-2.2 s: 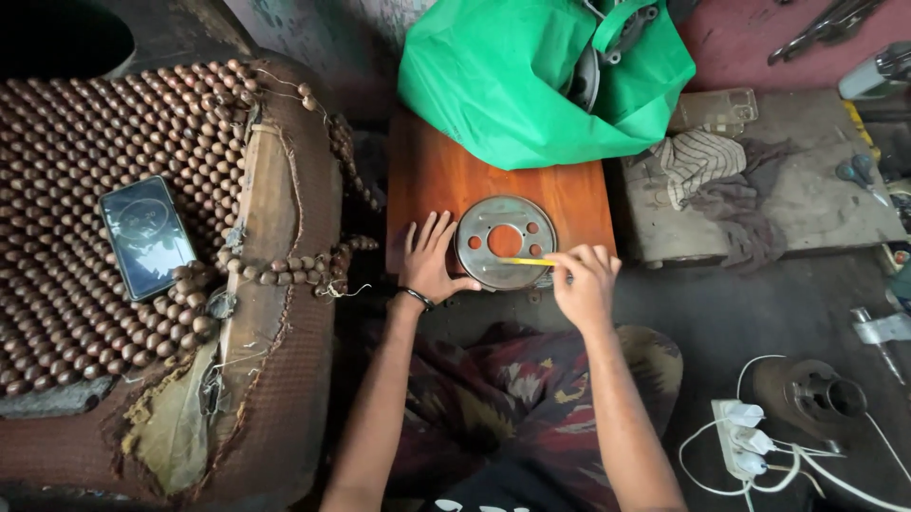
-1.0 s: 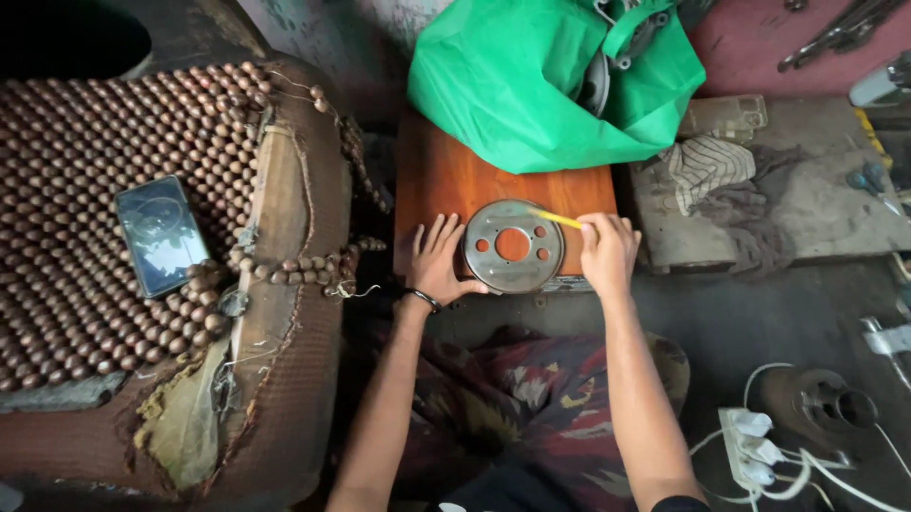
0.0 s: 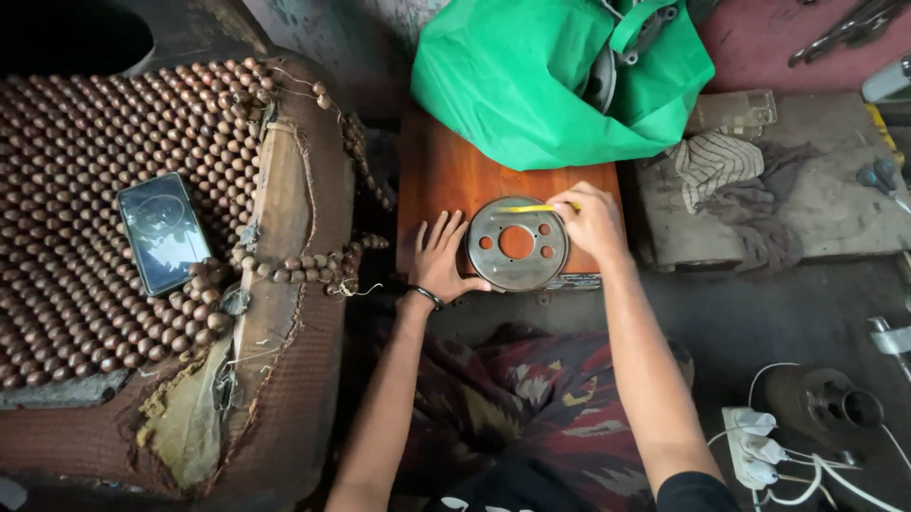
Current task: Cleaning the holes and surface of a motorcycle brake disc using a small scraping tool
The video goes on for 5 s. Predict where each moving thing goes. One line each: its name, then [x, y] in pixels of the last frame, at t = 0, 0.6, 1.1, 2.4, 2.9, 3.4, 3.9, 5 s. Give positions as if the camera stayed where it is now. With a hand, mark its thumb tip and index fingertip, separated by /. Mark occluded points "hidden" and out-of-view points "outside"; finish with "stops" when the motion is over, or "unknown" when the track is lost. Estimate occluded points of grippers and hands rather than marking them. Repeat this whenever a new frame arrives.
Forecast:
small yellow-handled wire brush: [537, 208] [543, 210] [534, 210] [552, 211] [531, 201] [530, 199] [534, 201] [569, 250]
right hand: [555, 208]/[551, 205] [561, 211]/[559, 208] [552, 211]/[548, 209] [570, 214]/[567, 211] [547, 203]/[542, 201] [549, 201]/[542, 200] [549, 207]/[544, 203] [574, 270]/[575, 266]

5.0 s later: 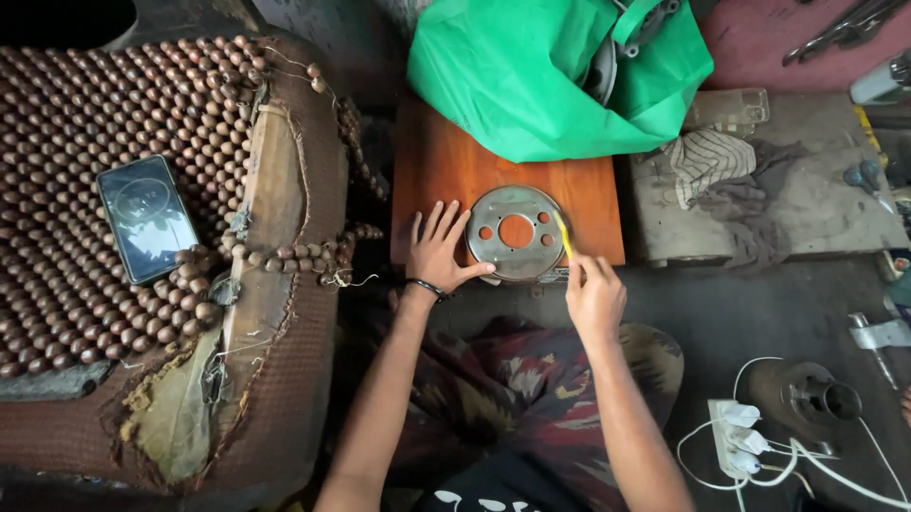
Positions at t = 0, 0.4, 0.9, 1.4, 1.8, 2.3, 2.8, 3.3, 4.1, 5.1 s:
small yellow-handled wire brush: [567, 243] [563, 227] [547, 246] [573, 238] [564, 233] [563, 232] [563, 235] [566, 239] [566, 252] [548, 267]
right hand: [571, 263]/[572, 260] [568, 243]/[569, 237] [557, 266]/[555, 256] [583, 260]/[581, 247] [573, 251]/[571, 238] [571, 254]/[570, 240] [569, 256]/[570, 245] [573, 260]/[572, 245] [572, 272]/[572, 260] [560, 285]/[557, 273]

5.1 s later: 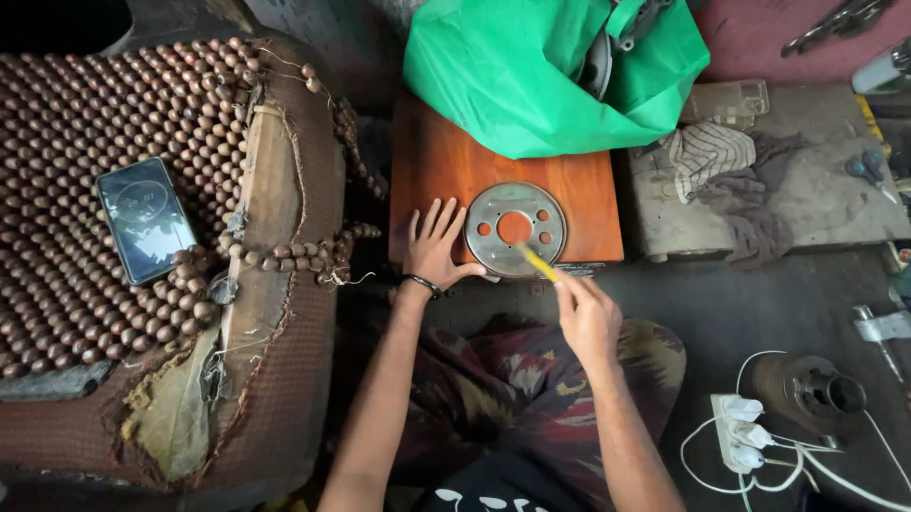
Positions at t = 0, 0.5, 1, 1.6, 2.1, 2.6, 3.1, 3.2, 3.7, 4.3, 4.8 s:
small yellow-handled wire brush: [544, 267] [544, 272] [548, 265] [533, 262] [522, 259] [508, 214] [520, 197] [520, 196] [531, 185] [558, 195] [569, 210]
right hand: [556, 285]/[553, 273] [553, 288]/[554, 280] [561, 278]/[556, 269] [551, 270]/[542, 263] [537, 264]/[527, 258] [527, 222]/[512, 213] [537, 209]/[526, 199] [538, 209]/[527, 199] [550, 190]/[536, 185] [576, 202]/[567, 194] [581, 225]/[577, 212]

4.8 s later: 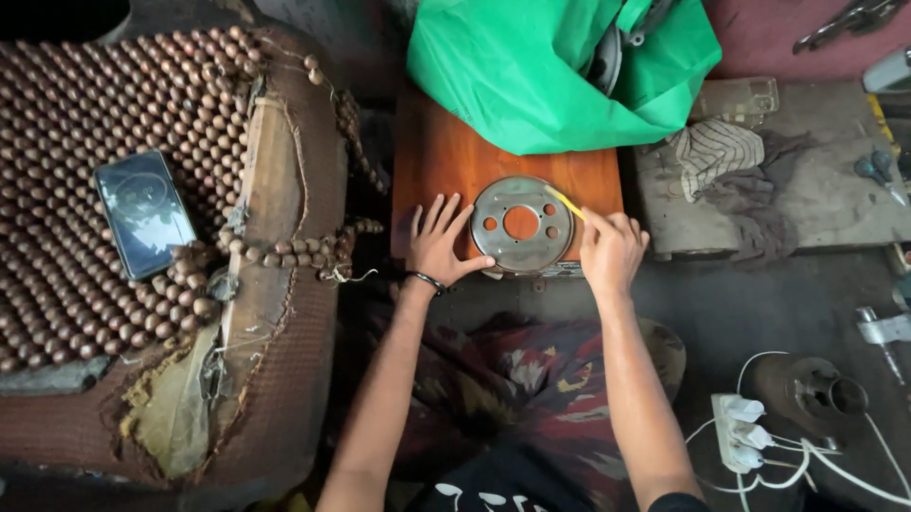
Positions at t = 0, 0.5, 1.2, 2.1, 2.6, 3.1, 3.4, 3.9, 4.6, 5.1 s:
small yellow-handled wire brush: [574, 208] [535, 183] [555, 188] [561, 225] [519, 221] [522, 214] [522, 214] [512, 219] [521, 217] [519, 221]
right hand: [586, 223]/[582, 210] [552, 193]/[544, 184] [579, 197]/[566, 187] [572, 246]/[567, 230] [528, 246]/[521, 230] [532, 233]/[526, 219] [533, 234]/[526, 218] [525, 239]/[517, 225] [536, 238]/[527, 223] [536, 240]/[527, 228]

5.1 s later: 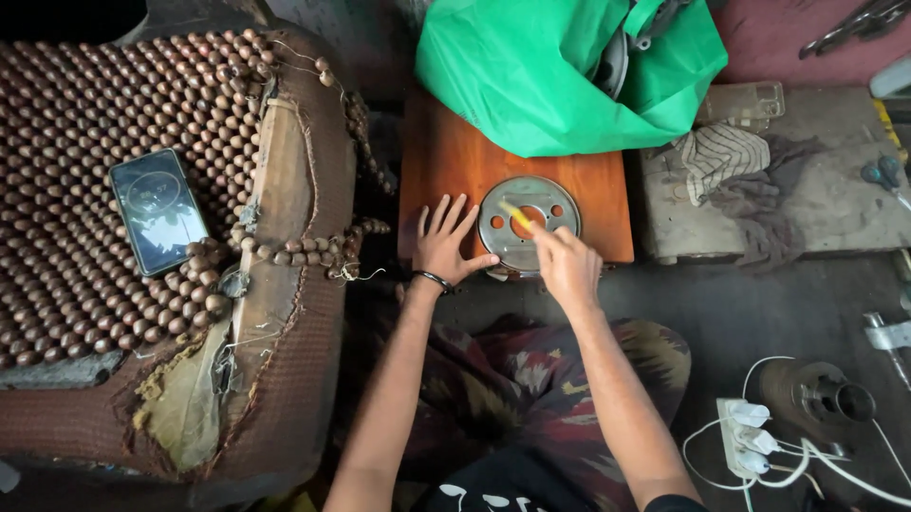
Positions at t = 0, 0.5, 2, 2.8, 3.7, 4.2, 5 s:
small yellow-handled wire brush: [524, 222] [529, 217] [530, 217] [561, 209] [542, 201] [536, 204] [512, 256]
right hand: [541, 241]/[532, 228] [544, 241]/[536, 225] [546, 238]/[537, 223] [579, 216]/[569, 209] [558, 202]/[549, 198] [551, 207]/[542, 202] [528, 274]/[517, 262]

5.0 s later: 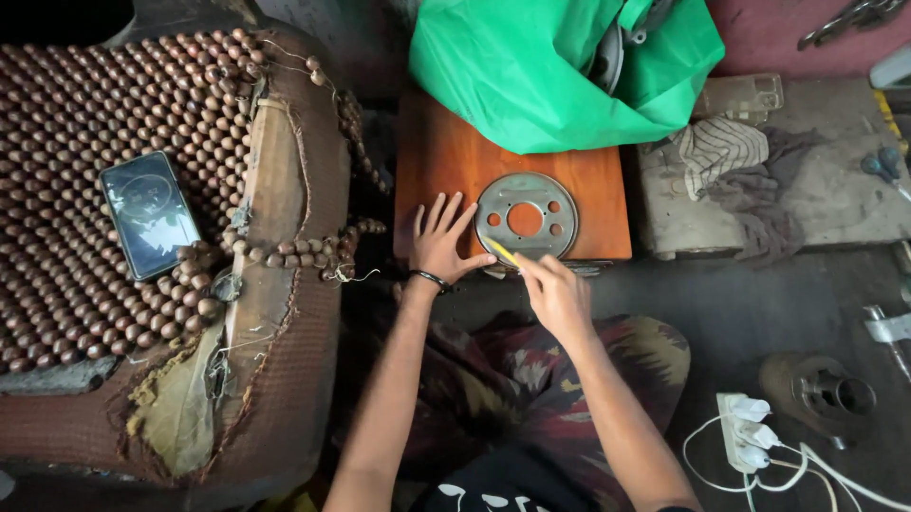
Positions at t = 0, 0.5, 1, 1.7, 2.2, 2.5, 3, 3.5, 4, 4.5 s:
small yellow-handled wire brush: [508, 256] [502, 259] [509, 265] [513, 264] [526, 264] [568, 258] [584, 225] [573, 240] [575, 235] [586, 232]
left hand: [496, 263]/[477, 205] [494, 265]/[475, 206] [478, 229]/[473, 212] stops
right hand: [524, 273]/[513, 262] [518, 277]/[511, 264] [526, 281]/[517, 268] [535, 281]/[523, 269] [543, 273]/[535, 264] [586, 269]/[579, 262] [597, 250]/[587, 233] [584, 257]/[575, 245] [588, 259]/[579, 245] [598, 254]/[589, 240]

